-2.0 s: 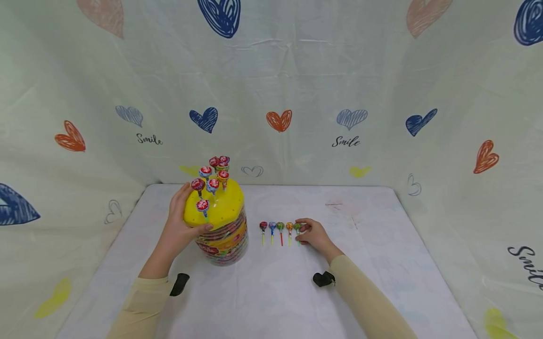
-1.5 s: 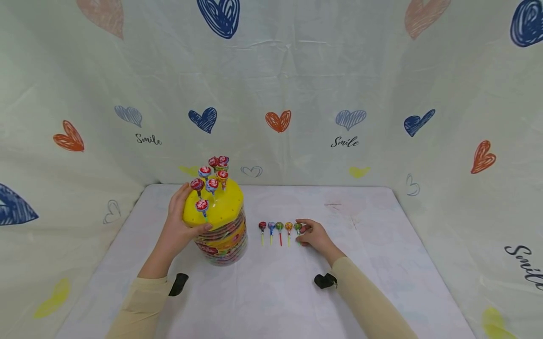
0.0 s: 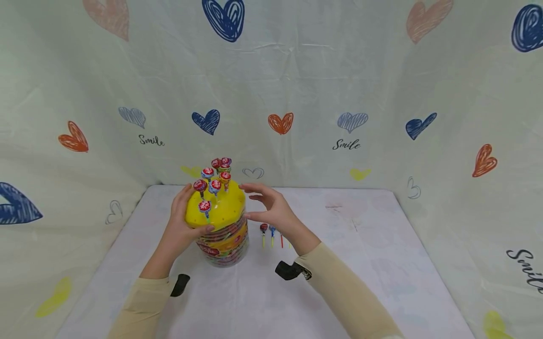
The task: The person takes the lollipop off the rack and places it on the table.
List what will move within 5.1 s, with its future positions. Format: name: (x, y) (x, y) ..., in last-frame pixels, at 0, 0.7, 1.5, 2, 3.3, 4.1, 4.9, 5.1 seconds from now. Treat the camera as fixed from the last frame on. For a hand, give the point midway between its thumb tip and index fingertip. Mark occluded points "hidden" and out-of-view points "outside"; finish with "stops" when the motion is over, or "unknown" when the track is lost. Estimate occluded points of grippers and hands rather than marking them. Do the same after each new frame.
orange lollipop: (225, 179) (223, 178) (226, 176) (253, 178) (301, 213) (310, 230) stops
right hand: (240, 201) (221, 196) (223, 191) (251, 191) (299, 218) (309, 234) (306, 235) (305, 235)

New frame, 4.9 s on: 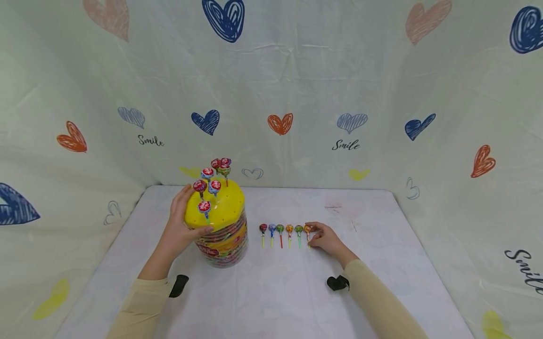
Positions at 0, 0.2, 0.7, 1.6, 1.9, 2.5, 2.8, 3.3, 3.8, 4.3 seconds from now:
green lollipop with red stick: (225, 172) (225, 172) (225, 172) (225, 172) (225, 172) (225, 172) (225, 172) (225, 173) (232, 171) (265, 182)
right hand: (305, 235) (304, 236) (305, 235) (290, 212) (274, 203) (241, 189) (227, 190) (221, 189) (231, 184) (263, 193)

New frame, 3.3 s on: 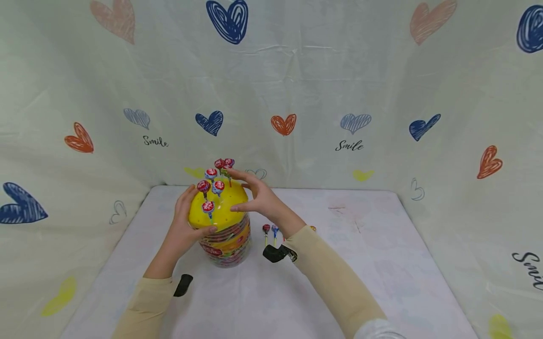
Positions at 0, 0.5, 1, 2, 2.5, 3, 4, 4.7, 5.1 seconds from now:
green lollipop with red stick: (228, 173) (236, 171) (268, 183) (310, 212) (322, 223) (324, 230) (321, 232) stops
right hand: (225, 189) (234, 184) (266, 193) (308, 218) (320, 228) (323, 235) (319, 238) stops

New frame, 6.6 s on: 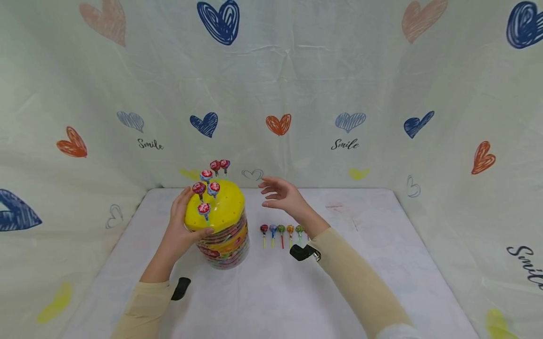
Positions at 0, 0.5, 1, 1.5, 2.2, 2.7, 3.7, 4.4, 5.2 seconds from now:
purple lollipop with green stick: (225, 166) (225, 166) (225, 166) (222, 166) (242, 157) (265, 188) (265, 239) (266, 253) (265, 254)
right hand: (259, 191) (236, 178) (224, 175) (220, 175) (241, 163) (265, 192) (263, 242) (264, 255) (260, 258)

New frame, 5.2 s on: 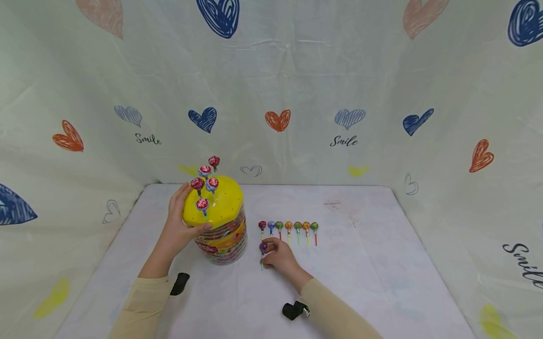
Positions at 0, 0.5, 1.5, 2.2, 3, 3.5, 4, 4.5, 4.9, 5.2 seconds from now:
blue lollipop with yellow stick: (213, 186) (213, 186) (213, 186) (213, 186) (213, 186) (213, 186) (213, 186) (212, 186) (213, 184) (228, 185)
right hand: (258, 254) (257, 255) (254, 242) (254, 257) (255, 224) (239, 201) (217, 203) (211, 202) (211, 199) (226, 198)

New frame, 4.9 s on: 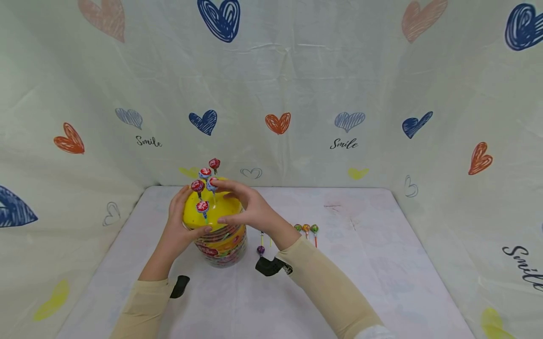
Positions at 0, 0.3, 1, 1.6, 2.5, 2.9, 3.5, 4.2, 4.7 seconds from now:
blue lollipop with yellow stick: (213, 186) (228, 187) (265, 209) (275, 233) (274, 251) (272, 254) stops
right hand: (211, 202) (227, 200) (262, 219) (275, 235) (269, 254) (267, 256) (265, 255) (267, 248) (256, 224)

